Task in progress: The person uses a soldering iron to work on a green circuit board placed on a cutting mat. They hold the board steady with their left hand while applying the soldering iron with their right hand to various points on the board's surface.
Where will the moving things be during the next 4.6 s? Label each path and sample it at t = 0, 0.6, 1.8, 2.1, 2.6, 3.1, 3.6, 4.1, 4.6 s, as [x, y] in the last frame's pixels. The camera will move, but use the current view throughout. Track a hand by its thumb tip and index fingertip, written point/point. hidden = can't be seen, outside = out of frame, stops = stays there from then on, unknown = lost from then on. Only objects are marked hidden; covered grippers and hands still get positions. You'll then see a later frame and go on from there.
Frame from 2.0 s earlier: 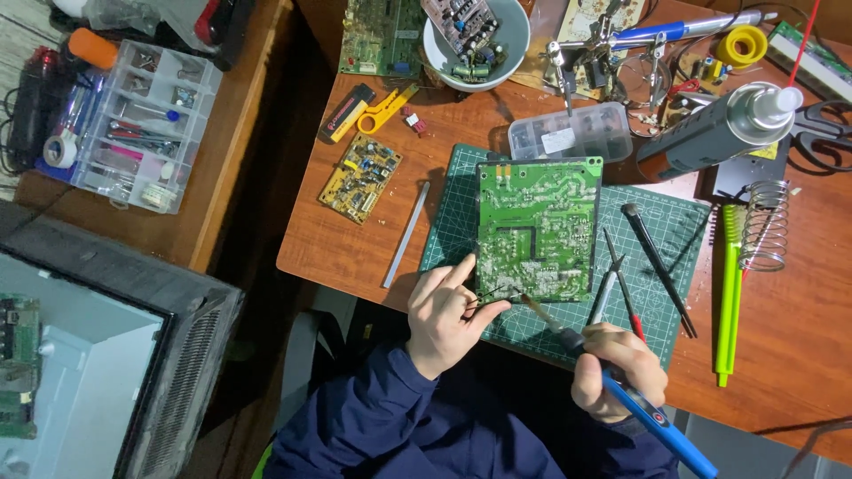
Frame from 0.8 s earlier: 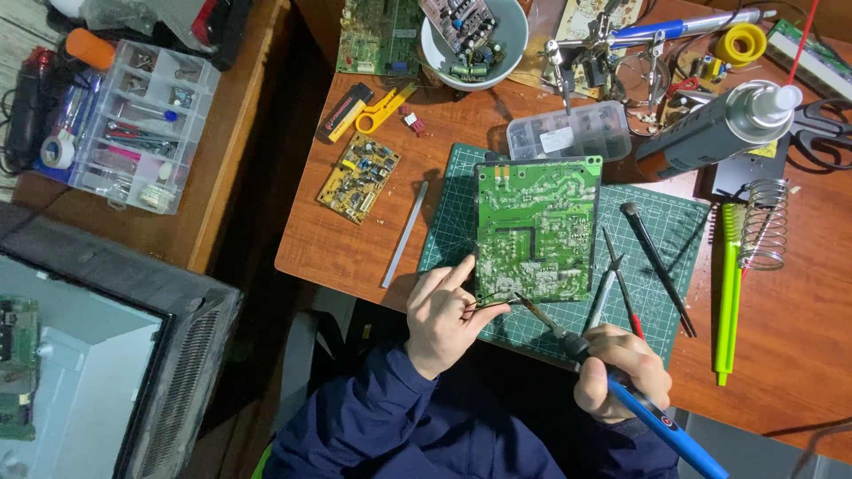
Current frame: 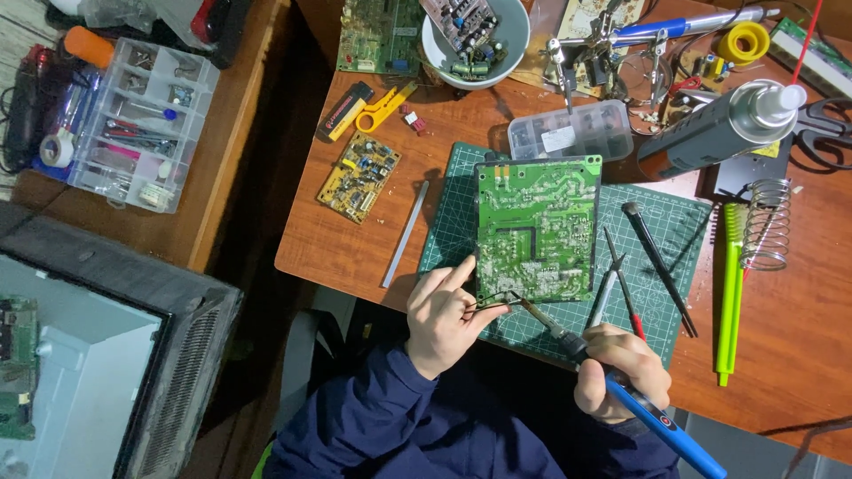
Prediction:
right hand: [588, 362]/[595, 352] [604, 364]/[607, 358] [593, 362]/[597, 357] [598, 362]/[601, 359] [602, 364]/[606, 365] [598, 362]/[601, 359] [612, 362]/[612, 363] [601, 363]/[603, 359] [602, 363]/[605, 356]

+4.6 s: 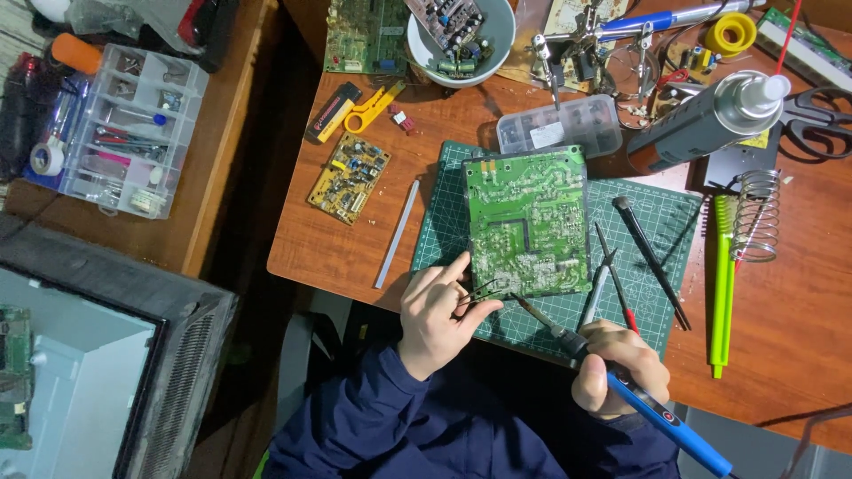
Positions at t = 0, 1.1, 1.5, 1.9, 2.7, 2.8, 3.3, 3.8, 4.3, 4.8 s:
right hand: [593, 359]/[596, 352] [598, 353]/[598, 350] [610, 358]/[610, 356] [606, 355]/[606, 352] [599, 355]/[602, 349] [602, 358]/[605, 351] [600, 358]/[601, 355] [607, 359]/[608, 358] [613, 361]/[614, 362] [605, 358]/[605, 356]

